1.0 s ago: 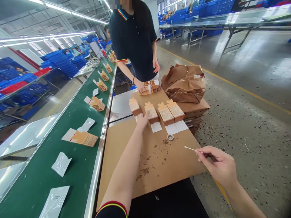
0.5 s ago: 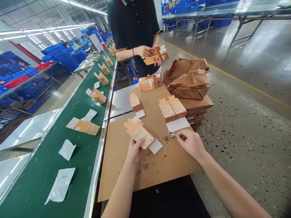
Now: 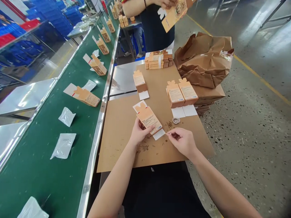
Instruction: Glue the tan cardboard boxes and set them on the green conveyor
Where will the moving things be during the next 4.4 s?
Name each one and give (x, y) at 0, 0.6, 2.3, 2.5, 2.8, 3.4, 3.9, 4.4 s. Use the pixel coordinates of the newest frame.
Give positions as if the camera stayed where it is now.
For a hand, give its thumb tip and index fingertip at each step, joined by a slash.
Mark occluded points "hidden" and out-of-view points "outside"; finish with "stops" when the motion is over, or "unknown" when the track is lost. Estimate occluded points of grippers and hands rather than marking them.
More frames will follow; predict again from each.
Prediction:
cotton swab: (166, 134) (176, 134) (189, 132) (198, 137) (200, 136) (181, 121) (166, 142) (179, 141)
tan cardboard box: (148, 119) (162, 124) (86, 73) stops
tan cardboard box: (175, 95) (175, 95) (175, 95) (175, 95) (170, 91) (149, 125) (150, 123) (155, 130)
left hand: (155, 126)/(147, 118) (160, 137)/(151, 125) (130, 116)/(124, 113) unknown
right hand: (167, 133)/(166, 136) (179, 133)/(178, 137) (194, 133)/(192, 138) (203, 138)/(200, 143) (206, 137)/(203, 141) (180, 121)/(180, 125) (165, 140)/(165, 145) (180, 140)/(180, 146)

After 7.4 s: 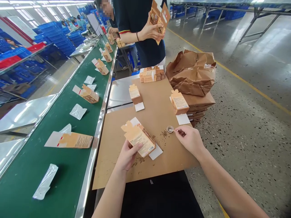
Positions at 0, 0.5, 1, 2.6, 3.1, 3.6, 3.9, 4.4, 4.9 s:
cotton swab: (175, 130) (168, 137) (166, 145) (171, 137) (191, 140) (210, 149) (193, 140) (175, 130) (158, 147)
tan cardboard box: (179, 102) (179, 102) (179, 102) (179, 102) (179, 102) (180, 100) (144, 112) (131, 135) (132, 136)
tan cardboard box: (140, 139) (141, 131) (144, 133) (66, 159) (85, 95) stops
left hand: (142, 142)/(139, 136) (147, 134)/(142, 128) (152, 141)/(142, 131) (87, 157)/(56, 164) (146, 115)/(141, 114) (188, 101)/(175, 95) (146, 113)/(145, 109) (137, 138)/(133, 132) (141, 141)/(133, 133)
right hand: (175, 131)/(174, 134) (171, 136)/(170, 139) (167, 144)/(167, 148) (174, 137)/(177, 142) (197, 140)/(195, 146) (217, 152)/(214, 157) (198, 140)/(196, 145) (173, 128)/(174, 133) (159, 146)/(159, 150)

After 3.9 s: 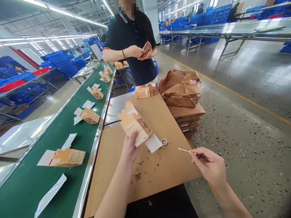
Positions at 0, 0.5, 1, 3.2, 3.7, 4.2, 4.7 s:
cotton swab: (185, 150) (168, 141) (153, 161) (163, 157) (174, 155) (201, 166) (168, 143)
tan cardboard box: (136, 127) (126, 150) (126, 151) hidden (41, 171) stops
tan cardboard box: (130, 108) (130, 108) (130, 108) (130, 108) (130, 108) (129, 108) (124, 152)
left hand: (139, 128)/(139, 124) (132, 153)/(129, 148) (136, 156)/(129, 148) unknown
right hand: (189, 149)/(188, 155) (167, 140)/(169, 145) (155, 159)/(155, 164) (166, 157)/(168, 160) (177, 156)/(179, 160) (205, 168)/(205, 173) (169, 142)/(170, 147)

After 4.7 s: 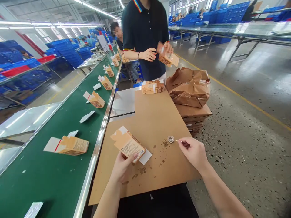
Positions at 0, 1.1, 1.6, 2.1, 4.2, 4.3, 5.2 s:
cotton swab: (175, 140) (156, 158) (168, 155) (167, 156) hidden (188, 152) (174, 139)
tan cardboard box: (130, 145) (134, 145) (139, 154) hidden (90, 107) stops
tan cardboard box: (168, 58) (168, 58) (168, 58) (168, 58) (142, 116) (126, 133) (124, 150)
left hand: (137, 154)/(134, 148) (143, 153)/(135, 147) (147, 163)/(137, 151) unknown
right hand: (177, 140)/(177, 145) (155, 158)/(154, 163) (170, 154)/(170, 159) (171, 155)/(170, 161) unknown

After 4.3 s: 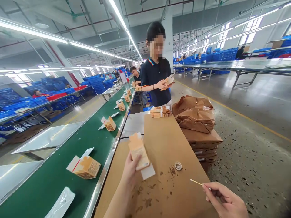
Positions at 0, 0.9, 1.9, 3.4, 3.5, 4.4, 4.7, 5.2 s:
cotton swab: (197, 182) (182, 167) (147, 183) (164, 191) (170, 190) (199, 197) (187, 173) (183, 166)
tan cardboard box: (139, 153) (131, 171) (130, 170) (70, 195) (105, 138) stops
tan cardboard box: (168, 82) (168, 82) (168, 82) (168, 82) (168, 82) (155, 134) (138, 167) (141, 167)
left hand: (141, 152)/(139, 150) (133, 176)/(127, 169) (136, 177)/(129, 172) (89, 194)/(65, 202) (87, 201)/(56, 210) (160, 134)/(157, 134) (140, 172)/(139, 166) (147, 172)/(142, 167)
right hand: (204, 184)/(202, 190) (180, 165)/(182, 172) (148, 184)/(147, 190) (168, 190)/(168, 199) (174, 190)/(174, 198) (206, 197)/(204, 208) (190, 172)/(189, 179) (182, 165)/(184, 171)

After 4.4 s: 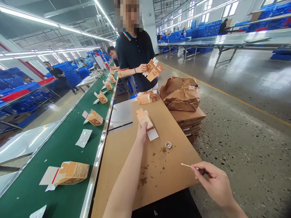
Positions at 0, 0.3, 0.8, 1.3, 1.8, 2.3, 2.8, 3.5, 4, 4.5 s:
cotton swab: (187, 165) (176, 148) (172, 143) (154, 168) (160, 161) (168, 159) (170, 160) (167, 158) (174, 154) (180, 153)
tan cardboard box: (145, 120) (129, 153) (129, 154) (129, 153) (133, 156) (139, 160) (95, 175) (60, 194) (60, 180) (60, 180)
left hand: (149, 119)/(146, 119) (132, 158)/(131, 152) (139, 156)/(134, 152) (140, 157)/(134, 154) (144, 165)/(135, 157) (147, 170)/(136, 161) (113, 171)/(97, 173) (84, 191)/(50, 205) (104, 169)/(104, 168) (149, 121)/(146, 125)
right hand: (192, 164)/(191, 172) (179, 147)/(178, 153) (172, 143)/(173, 147) (153, 168)/(152, 173) (162, 160)/(161, 166) (170, 158)/(170, 164) (174, 161)/(175, 165) (170, 159)/(171, 162) (177, 153)/(177, 158) (183, 153)/(183, 158)

